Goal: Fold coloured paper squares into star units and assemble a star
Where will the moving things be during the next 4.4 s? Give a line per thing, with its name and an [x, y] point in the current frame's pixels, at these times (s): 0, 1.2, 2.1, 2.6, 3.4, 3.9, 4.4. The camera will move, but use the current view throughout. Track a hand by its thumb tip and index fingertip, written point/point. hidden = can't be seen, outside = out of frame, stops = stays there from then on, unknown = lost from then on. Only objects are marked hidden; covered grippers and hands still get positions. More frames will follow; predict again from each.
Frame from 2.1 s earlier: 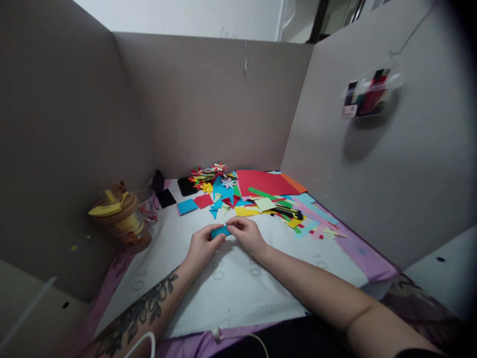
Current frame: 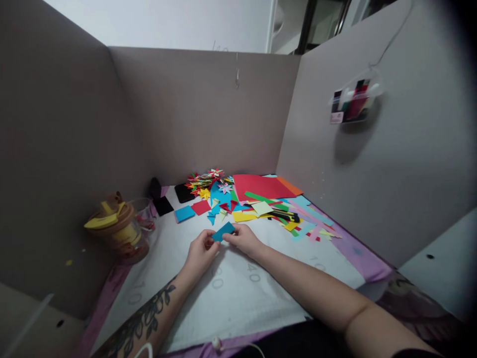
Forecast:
folded blue paper square: [223, 233] [224, 234] [214, 237] [218, 239] [226, 241] stops
left hand: [220, 242]/[219, 237] [218, 242]/[219, 237] [212, 243]/[207, 232] [216, 245]/[213, 232] [223, 255]/[234, 254] [224, 258]/[237, 255] [226, 259]/[237, 255]
right hand: [223, 237]/[224, 237] [232, 231]/[232, 228] [229, 249]/[222, 251] [229, 247]/[225, 250] [236, 242]/[233, 248] [235, 241]/[233, 246] [231, 240]/[231, 242]

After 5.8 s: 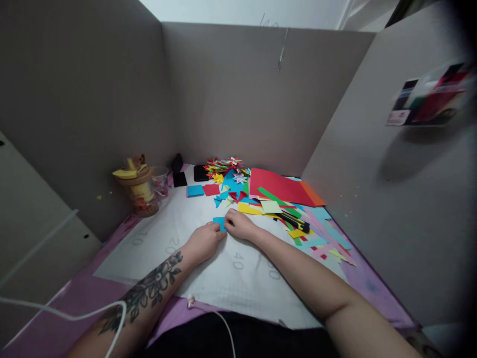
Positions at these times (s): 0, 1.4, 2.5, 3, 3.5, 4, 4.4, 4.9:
left hand: [219, 238]/[225, 240] [216, 236]/[225, 238] [211, 229]/[218, 231] [213, 225]/[214, 229] [213, 224]/[212, 228] [213, 224]/[212, 227] [207, 225]/[213, 221] [205, 225]/[213, 223]
right hand: [226, 223]/[227, 226] [230, 221]/[234, 221] [228, 233]/[218, 234] [230, 234]/[217, 236] [231, 233]/[217, 232] [230, 235]/[216, 234] [221, 239]/[211, 232] [221, 238]/[214, 236]

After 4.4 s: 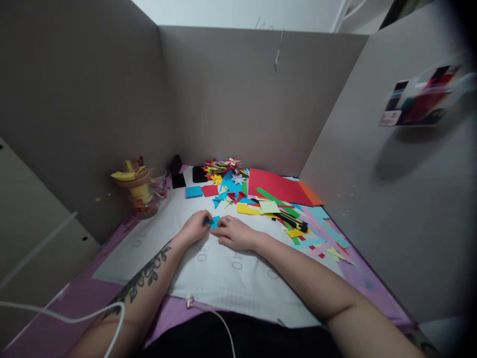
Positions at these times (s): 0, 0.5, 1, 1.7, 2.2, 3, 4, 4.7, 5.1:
folded blue paper square: [215, 223] [215, 223] [215, 224] [226, 230] [222, 224] [219, 223] stops
left hand: [206, 226]/[212, 222] [204, 226]/[212, 224] [204, 225]/[212, 225] [215, 218]/[214, 218] [215, 226]/[219, 225] [217, 226]/[221, 223] [211, 236]/[220, 239] [207, 239]/[217, 244] [210, 238]/[222, 236]
right hand: [219, 240]/[210, 233] [220, 239]/[213, 236] [225, 234]/[222, 236] [227, 223]/[226, 219] [224, 222]/[220, 215] [225, 224]/[219, 224] [222, 231]/[219, 233] [222, 224]/[222, 228] [221, 224]/[221, 227]

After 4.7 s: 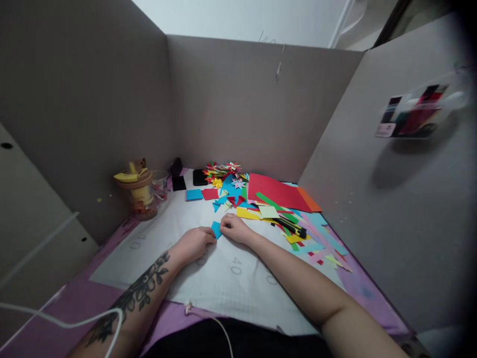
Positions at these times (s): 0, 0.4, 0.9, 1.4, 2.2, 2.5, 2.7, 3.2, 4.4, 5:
left hand: [206, 243]/[216, 248] [210, 242]/[222, 240] [213, 242]/[220, 243] [214, 242]/[220, 244] [214, 243]/[214, 246] [213, 243]/[215, 246] [212, 242]/[214, 244] [209, 243]/[211, 245] [204, 230]/[204, 215] [207, 229]/[205, 217]
right hand: [221, 228]/[222, 232] [221, 228]/[221, 231] [221, 228]/[221, 230] [221, 228]/[221, 230] [225, 224]/[228, 222] [234, 218]/[232, 216] [229, 228]/[221, 226] [222, 236]/[215, 236] stops

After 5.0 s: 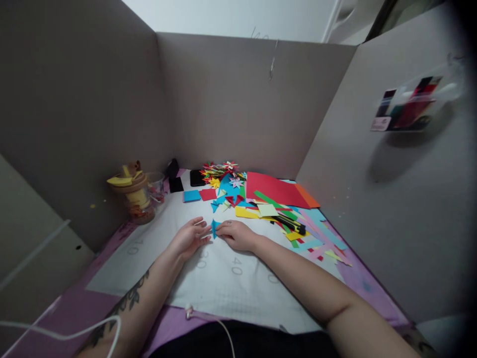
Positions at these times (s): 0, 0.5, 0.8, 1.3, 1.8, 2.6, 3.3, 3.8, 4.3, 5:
left hand: [206, 230]/[204, 218] [209, 231]/[217, 230] [214, 228]/[219, 231] [214, 235]/[215, 238] [211, 230]/[210, 233] [213, 227]/[211, 229] [213, 227]/[211, 228] [206, 222]/[204, 220] [206, 221]/[205, 219] [211, 230]/[212, 228]
right hand: [223, 237]/[214, 237] [224, 237]/[215, 237] [224, 236]/[215, 237] [223, 238]/[216, 241] [226, 241]/[215, 241] [225, 240]/[213, 240] [222, 242]/[214, 243] [223, 244]/[213, 246] [220, 246]/[215, 245] [224, 244]/[219, 243]

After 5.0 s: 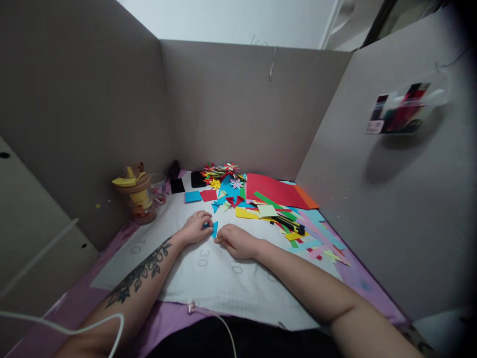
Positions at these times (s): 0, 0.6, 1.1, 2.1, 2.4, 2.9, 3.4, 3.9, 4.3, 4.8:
folded blue paper square: [213, 229] [214, 218] [215, 220] [212, 226] [212, 225] [214, 229] [215, 233] [214, 230] stops
left hand: [212, 230]/[212, 228] [213, 219]/[212, 222] [216, 223]/[211, 218] [217, 230]/[219, 233] [217, 228]/[218, 230] [214, 231]/[216, 231] [216, 235]/[219, 235] [214, 232]/[217, 230] stops
right hand: [224, 243]/[219, 242] [227, 226]/[225, 225] [226, 227]/[226, 230] [223, 230]/[223, 233] [223, 229]/[224, 232] [221, 230]/[220, 229] [219, 237]/[221, 232] [222, 234]/[224, 233] [224, 229]/[221, 231] [224, 231]/[222, 231]

